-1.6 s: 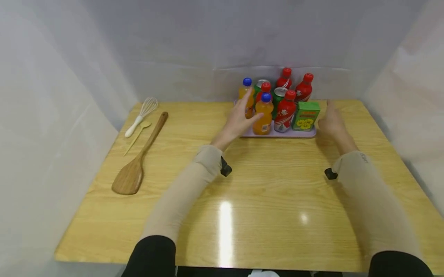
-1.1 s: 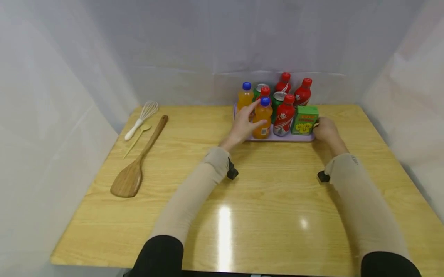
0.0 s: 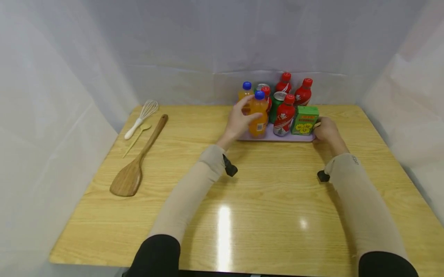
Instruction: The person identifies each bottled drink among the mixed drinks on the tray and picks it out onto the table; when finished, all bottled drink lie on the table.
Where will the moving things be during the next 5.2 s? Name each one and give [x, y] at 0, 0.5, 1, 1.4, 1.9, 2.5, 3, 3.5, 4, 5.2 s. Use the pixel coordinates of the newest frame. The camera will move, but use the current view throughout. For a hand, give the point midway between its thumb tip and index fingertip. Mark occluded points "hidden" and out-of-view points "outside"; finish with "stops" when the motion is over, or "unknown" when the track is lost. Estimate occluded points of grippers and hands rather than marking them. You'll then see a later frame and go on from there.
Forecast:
orange drink bottle with blue cap: [258, 115] [251, 109] [236, 102] [221, 96] [199, 94] [196, 100] stops
left hand: [252, 105] [244, 100] [229, 95] [213, 89] [193, 87] [188, 93] [186, 93] [192, 76] [227, 79] [241, 96]

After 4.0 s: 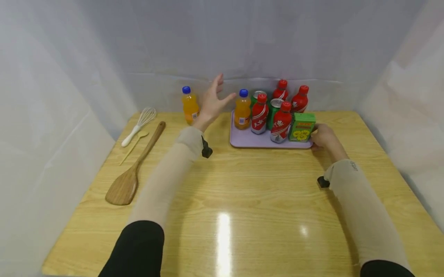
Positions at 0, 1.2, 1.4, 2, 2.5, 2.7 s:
orange drink bottle with blue cap: [242, 110] [244, 110] [245, 110] [241, 105] [239, 101] [238, 99]
left hand: [224, 86] [238, 102] [240, 102] [237, 97] [235, 94] [233, 93]

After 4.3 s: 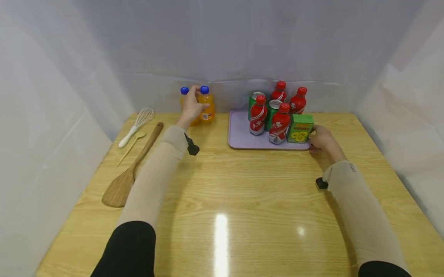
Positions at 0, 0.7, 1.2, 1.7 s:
left hand: [200, 99] [200, 99] [201, 88] [240, 94]

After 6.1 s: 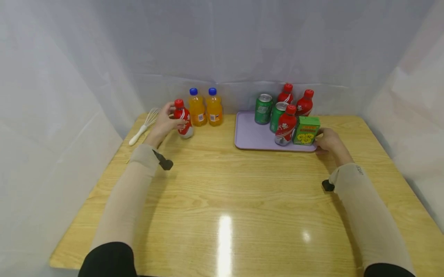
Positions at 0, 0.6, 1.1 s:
left hand: [179, 114] [176, 110] [201, 92]

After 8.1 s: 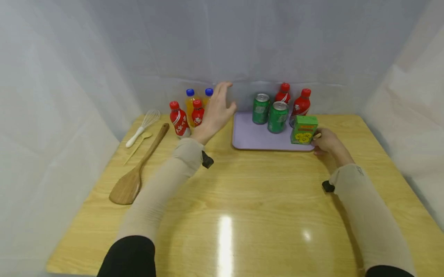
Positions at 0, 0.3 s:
left hand: [229, 95] [265, 98]

